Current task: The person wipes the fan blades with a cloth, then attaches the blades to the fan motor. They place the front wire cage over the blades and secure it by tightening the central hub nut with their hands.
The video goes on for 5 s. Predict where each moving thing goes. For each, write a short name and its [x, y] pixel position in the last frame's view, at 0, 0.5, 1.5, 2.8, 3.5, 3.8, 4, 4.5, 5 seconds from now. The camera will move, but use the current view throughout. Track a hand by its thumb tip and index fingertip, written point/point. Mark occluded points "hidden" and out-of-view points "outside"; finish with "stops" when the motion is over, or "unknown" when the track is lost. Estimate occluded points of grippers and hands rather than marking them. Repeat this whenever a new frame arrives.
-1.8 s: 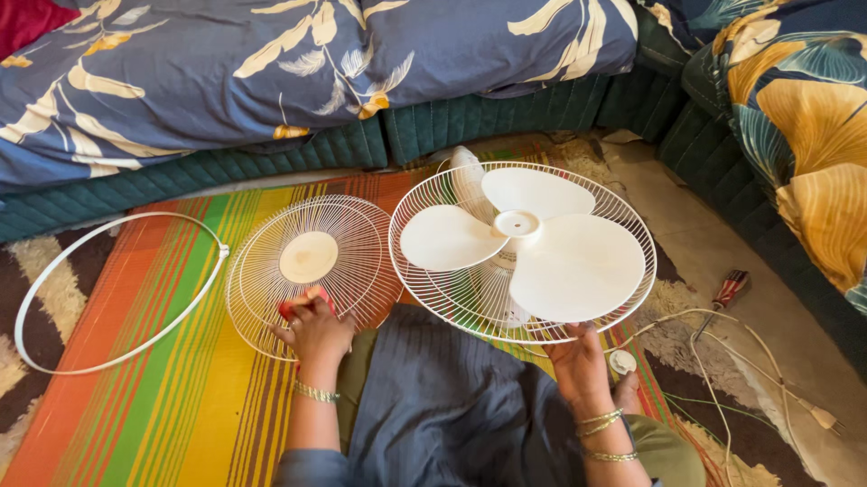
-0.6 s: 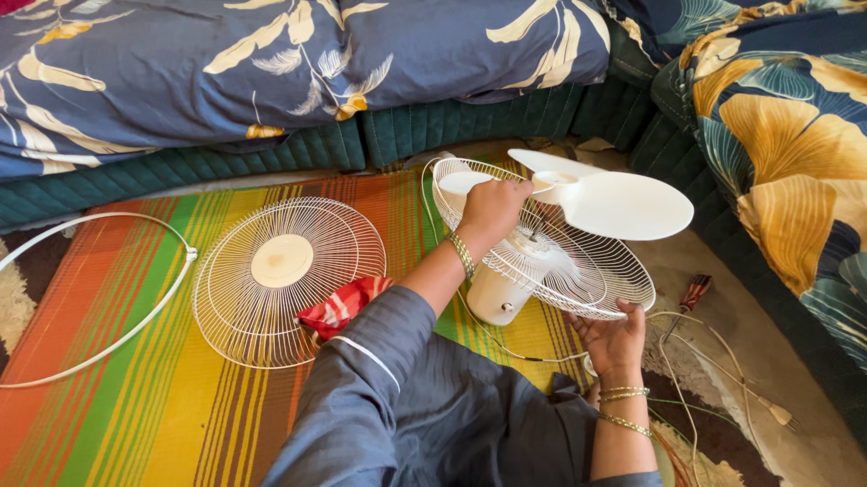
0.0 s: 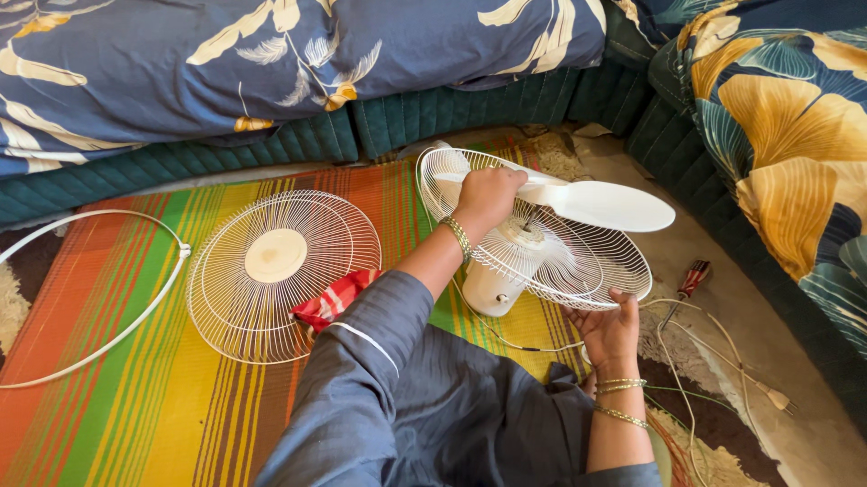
white three-blade fan propeller: [546, 192] [537, 205] [541, 211] [550, 180] [543, 186] [540, 193] [537, 197] [524, 201] [546, 187]
white fan body with rear wire cage: [523, 241] [518, 240] [512, 247] [498, 220] stops
left hand: [510, 185]/[519, 186] [516, 195]/[516, 201] [518, 215]/[519, 218] [522, 161]/[529, 152] [511, 165]/[522, 159] [517, 166]/[527, 163] [514, 181]/[522, 182] [499, 183]/[503, 189] [515, 193]/[545, 172]
right hand: [616, 289]/[589, 276] [614, 288]/[590, 272] [615, 287]/[587, 272] [631, 247]/[616, 229] [619, 248]/[613, 227] [616, 243]/[608, 231] [615, 243]/[602, 229] [617, 238]/[669, 202] [622, 236]/[621, 230]

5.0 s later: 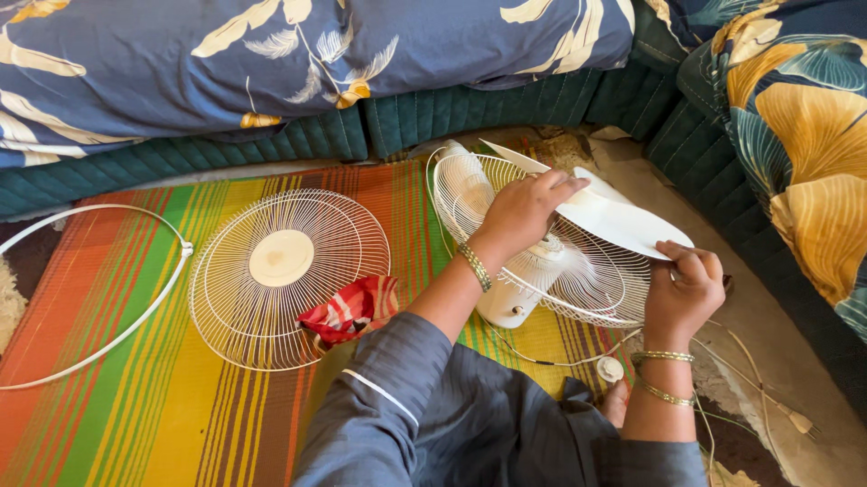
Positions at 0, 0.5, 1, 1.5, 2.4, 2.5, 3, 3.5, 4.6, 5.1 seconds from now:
white three-blade fan propeller: [580, 200] [576, 198] [574, 205] [576, 210] [590, 227] [589, 227] [590, 215] [584, 208] [586, 222] [574, 243]
left hand: [547, 206]/[581, 185] [547, 203]/[557, 199] [544, 220]/[553, 215] [571, 252]/[570, 241] [583, 214]/[590, 222] [582, 209]/[592, 216] [583, 202]/[597, 202] [572, 198]/[581, 192] [588, 197]/[559, 210] [597, 203]/[569, 213]
right hand: [659, 256]/[660, 250] [653, 254]/[646, 240] [632, 251]/[635, 237] [611, 253]/[610, 242] [634, 287]/[649, 268] [640, 282]/[651, 265] [652, 274]/[657, 265] [651, 270]/[660, 265] [621, 286]/[624, 274] [645, 278]/[657, 266]

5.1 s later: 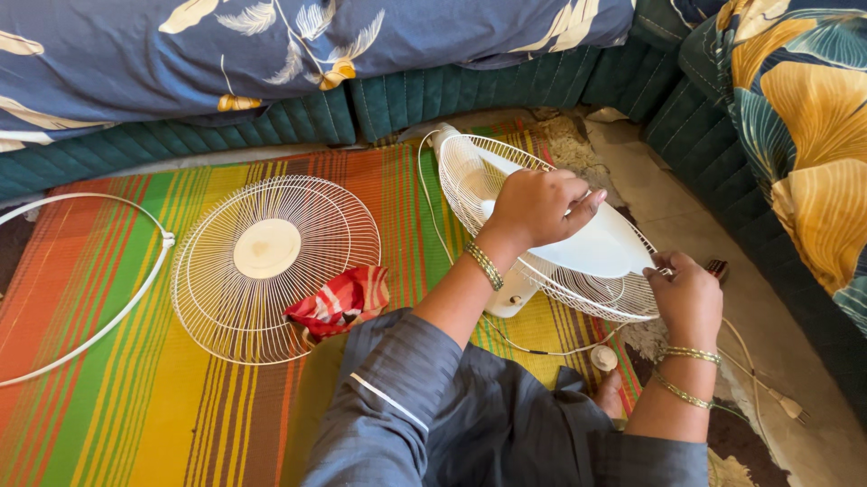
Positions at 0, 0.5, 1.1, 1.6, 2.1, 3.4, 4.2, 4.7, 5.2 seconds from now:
white three-blade fan propeller: [576, 237] [580, 229] [594, 235] [606, 235] [603, 233] [603, 235] [519, 262] [497, 292] [510, 282]
white fan body with rear wire cage: [539, 264] [539, 264] [548, 244] [568, 238] [569, 240] [577, 255] [522, 307] [501, 320] [485, 347]
left hand: [602, 196]/[572, 207] [600, 186]/[571, 200] [645, 167]/[615, 184] [659, 162]/[626, 181] [657, 159]/[625, 179] [641, 179]/[604, 199] [525, 343]/[516, 313] [527, 412]/[516, 355] [522, 387]/[518, 340]
right hand: [647, 271]/[660, 258] [621, 265]/[617, 246] [649, 268]/[648, 251] [642, 264]/[635, 246] [644, 243]/[630, 232] [850, 307]/[847, 292] [616, 284]/[609, 287] [627, 286]/[618, 291] [695, 301]/[697, 306]

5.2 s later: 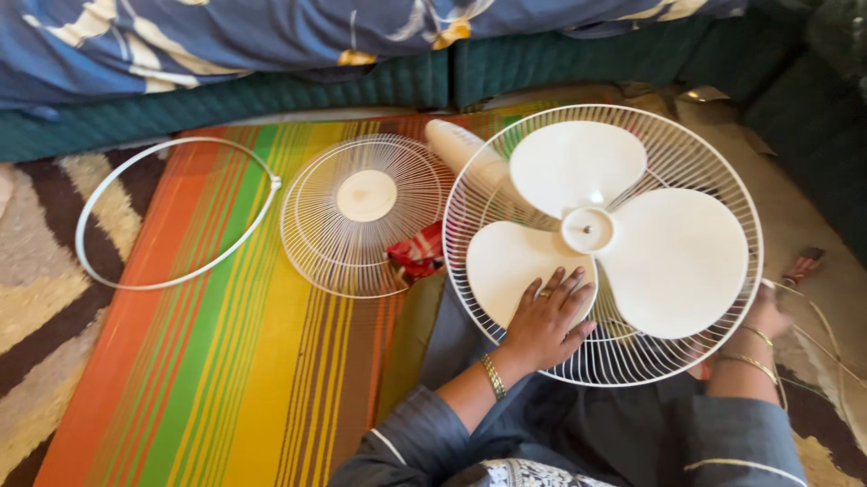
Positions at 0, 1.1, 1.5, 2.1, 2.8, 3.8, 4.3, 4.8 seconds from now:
white three-blade fan propeller: [587, 230] [575, 225] [607, 257] [637, 240] [652, 260] [694, 251] [676, 226] [682, 234]
white fan body with rear wire cage: [596, 245] [576, 244] [605, 268] [628, 256] [635, 274] [676, 252] [660, 235] [667, 244]
small white round hub nut: hidden [748, 204] [779, 288] [793, 294] hidden [773, 358] [768, 348] [773, 355]
left hand: [591, 327]/[589, 285] [562, 307]/[555, 274] [541, 299]/[543, 271] [502, 218]/[483, 225] [533, 201]/[519, 213] [608, 150]/[586, 163] [581, 124]/[570, 140] [572, 176]/[587, 175]
right hand: [766, 274]/[766, 282] [734, 200]/[765, 214] [761, 275]/[793, 295] [772, 282]/[804, 307] [766, 313]/[765, 321] [787, 344]/[792, 343] [773, 328]/[792, 341] [769, 336]/[800, 350]

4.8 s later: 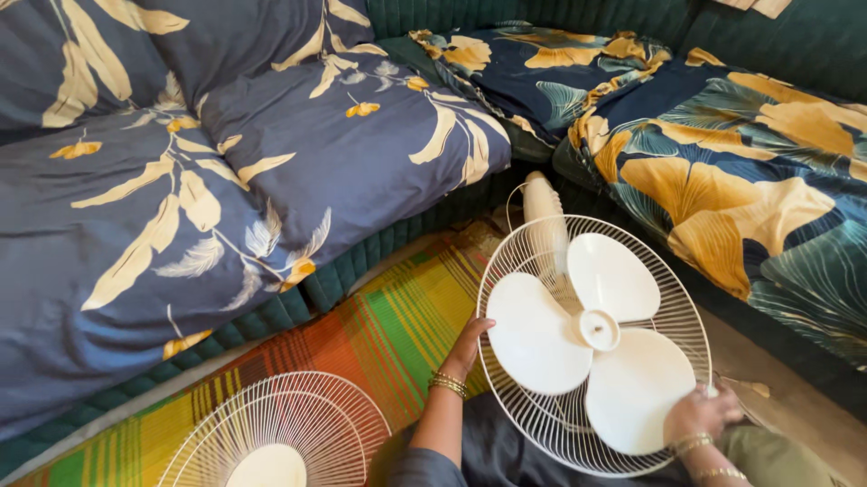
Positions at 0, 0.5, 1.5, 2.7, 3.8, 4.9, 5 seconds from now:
white three-blade fan propeller: [597, 330] [571, 306] [574, 310] [555, 335] [556, 323] [545, 353] [543, 353]
white fan body with rear wire cage: [592, 342] [575, 321] [573, 326] [553, 349] [551, 337] [547, 355] [547, 355]
small white round hub nut: [709, 392] [691, 360] [687, 384] [671, 389] [685, 380] hidden hidden
left hand: [492, 320]/[499, 309] [483, 359]/[482, 343] [476, 381]/[445, 354] [482, 433]/[470, 403] [489, 425]/[468, 389] [489, 394]/[469, 362] [489, 398]/[467, 365]
right hand: [700, 383]/[723, 383] [684, 353]/[702, 347] [674, 379]/[684, 371] [656, 393]/[664, 372] [666, 384]/[675, 370] [664, 289]/[669, 282] [658, 285]/[661, 279]

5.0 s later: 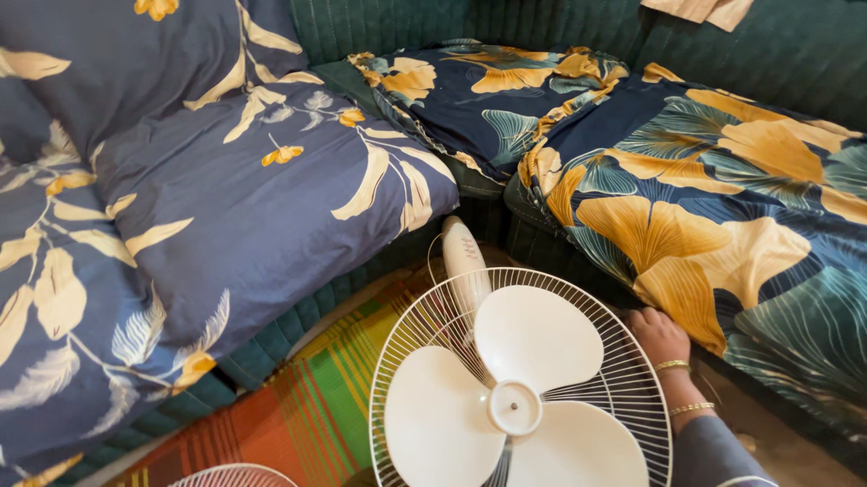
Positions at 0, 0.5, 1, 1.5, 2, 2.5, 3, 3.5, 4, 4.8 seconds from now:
white three-blade fan propeller: [513, 407] [501, 412] [532, 405] [523, 384] [513, 378] [526, 374] [525, 383] [521, 382] [529, 379] [525, 365]
white fan body with rear wire cage: [518, 410] [503, 414] [535, 411] [526, 390] [520, 387] [529, 387] [532, 386] [528, 382] [528, 372] [529, 357]
small white round hub nut: hidden hidden hidden [645, 366] [653, 374] [660, 383] [667, 392] [657, 386] [647, 379] hidden
left hand: [456, 469]/[432, 426] outside/[431, 445] outside/[432, 480] outside/[433, 467] outside/[430, 463] outside/[410, 457] outside/[424, 460] outside/[428, 448] outside/[427, 474] outside
right hand: [629, 325]/[632, 317] [663, 366]/[674, 366] [678, 375]/[667, 370] [636, 344]/[648, 343] [617, 358]/[638, 336] [643, 376]/[653, 361] [654, 387]/[655, 374] [639, 383]/[653, 371] [635, 379]/[651, 365] [634, 377]/[663, 368]

